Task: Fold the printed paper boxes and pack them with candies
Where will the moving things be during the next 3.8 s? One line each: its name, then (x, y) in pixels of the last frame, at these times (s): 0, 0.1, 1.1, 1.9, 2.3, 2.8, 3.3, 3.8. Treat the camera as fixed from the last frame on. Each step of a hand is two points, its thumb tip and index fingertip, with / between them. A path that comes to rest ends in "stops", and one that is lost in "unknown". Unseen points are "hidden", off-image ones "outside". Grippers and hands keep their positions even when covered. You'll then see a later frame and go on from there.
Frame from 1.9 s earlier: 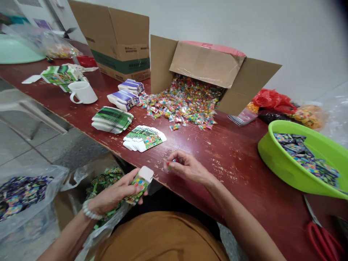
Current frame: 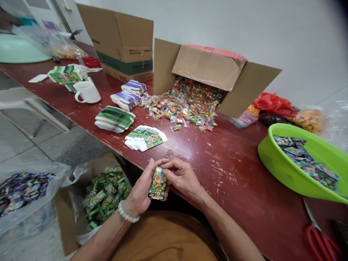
green printed paper box: (158, 184) (158, 183) (133, 179) hidden hidden hidden hidden hidden
green printed paper box: (154, 141) (154, 141) (154, 141) (152, 140) (149, 176) (153, 172) (159, 171) (160, 177)
left hand: (156, 159)/(168, 158) (155, 159)/(168, 158) (131, 161)/(138, 159) (126, 162)/(123, 152) (151, 177)/(167, 174) (164, 177)/(167, 183) (161, 168)/(154, 156) (159, 167)/(157, 165)
right hand: (162, 170)/(161, 172) (162, 170)/(162, 172) (141, 185)/(143, 154) (162, 137)/(166, 140) (155, 154)/(157, 154) (160, 157)/(161, 146) (162, 160)/(163, 154) (164, 159)/(166, 163)

